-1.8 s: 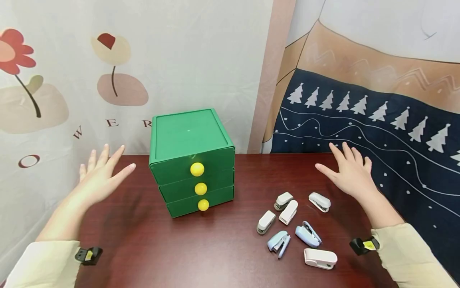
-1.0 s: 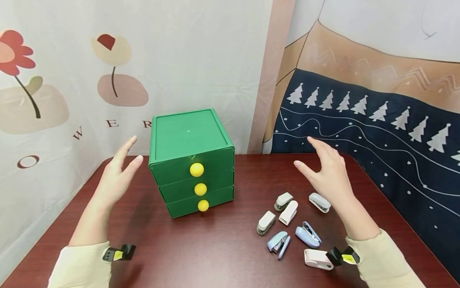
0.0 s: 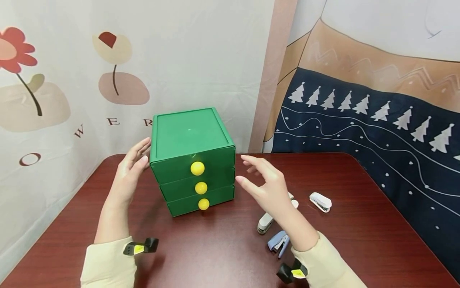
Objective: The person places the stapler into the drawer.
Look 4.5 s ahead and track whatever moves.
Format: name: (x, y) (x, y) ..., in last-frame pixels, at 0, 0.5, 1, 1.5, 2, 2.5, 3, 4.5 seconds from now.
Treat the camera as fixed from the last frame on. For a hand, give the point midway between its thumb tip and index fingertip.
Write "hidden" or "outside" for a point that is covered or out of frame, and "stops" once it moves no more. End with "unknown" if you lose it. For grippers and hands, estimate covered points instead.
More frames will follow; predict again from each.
green drawer with yellow knob: (195, 164) (195, 164) (195, 164) (196, 170) (201, 189) (203, 204) stops
right hand: (233, 169) (210, 172) (191, 171) (190, 177) (195, 198) (199, 216) (202, 219) (261, 215)

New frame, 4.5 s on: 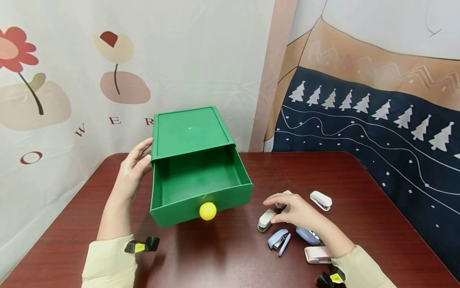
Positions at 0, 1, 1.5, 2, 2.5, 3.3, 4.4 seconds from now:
white and grey mini stapler: (267, 220) (267, 222) (268, 215) (272, 204) (272, 184) (248, 158) (220, 176)
right hand: (261, 213) (261, 221) (262, 214) (266, 204) (268, 184) (246, 157) (214, 176)

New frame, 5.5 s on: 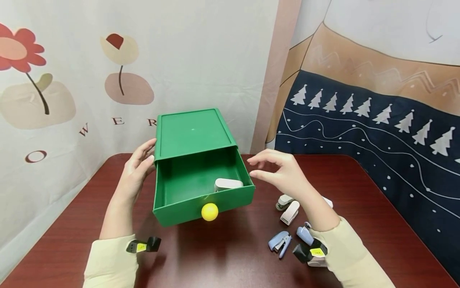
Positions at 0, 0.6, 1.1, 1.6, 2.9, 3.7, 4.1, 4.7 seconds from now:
white and grey mini stapler: (285, 202) (285, 202) (285, 202) (285, 202) (286, 194) (279, 176) (273, 166) (243, 154)
right hand: (243, 168) (269, 183) (275, 191) (275, 198) (275, 193) (270, 172) (264, 162) (236, 149)

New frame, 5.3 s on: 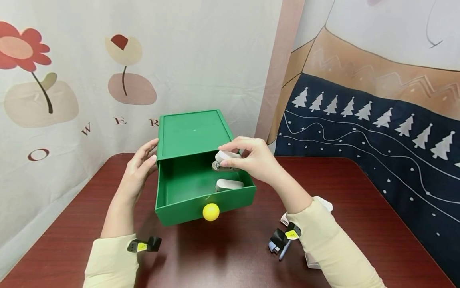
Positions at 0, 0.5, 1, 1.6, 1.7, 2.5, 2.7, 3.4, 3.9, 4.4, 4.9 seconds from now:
white and grey mini stapler: (226, 161) (227, 168) (227, 172) stops
pale pink mini stapler: (285, 219) (285, 219) (285, 219) (285, 219) (285, 219) (285, 219) (285, 219) (290, 216) (291, 217) (293, 213) (291, 202)
right hand: (215, 157) (213, 164) (218, 162) (251, 171) (255, 174) (280, 197) (282, 205) (283, 215) (283, 217) (285, 212) (284, 201)

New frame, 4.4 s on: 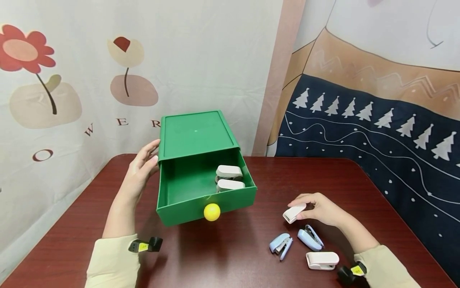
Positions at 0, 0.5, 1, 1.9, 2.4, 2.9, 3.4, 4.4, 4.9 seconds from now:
pale pink mini stapler: (294, 213) (292, 202) (285, 188) (249, 169) (221, 168) (204, 173) (199, 182) stops
right hand: (286, 213) (285, 201) (278, 187) (242, 168) (214, 168) (196, 174) (190, 183) (193, 175) (207, 175)

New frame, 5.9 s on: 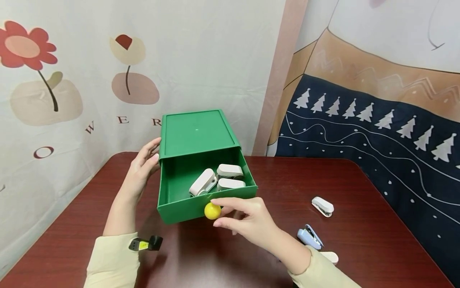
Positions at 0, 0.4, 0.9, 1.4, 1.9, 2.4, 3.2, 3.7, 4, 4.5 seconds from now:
green drawer with yellow knob: (209, 204) (208, 203) (204, 178) (202, 165) stops
green drawer with yellow knob: hidden hidden hidden (204, 186) (204, 186) (204, 186) (205, 197) (209, 213) (212, 222) (213, 227)
right hand: (208, 216) (202, 212) (197, 185) (194, 169) (199, 169) (202, 185) (200, 202) (205, 221) (209, 230) (209, 236)

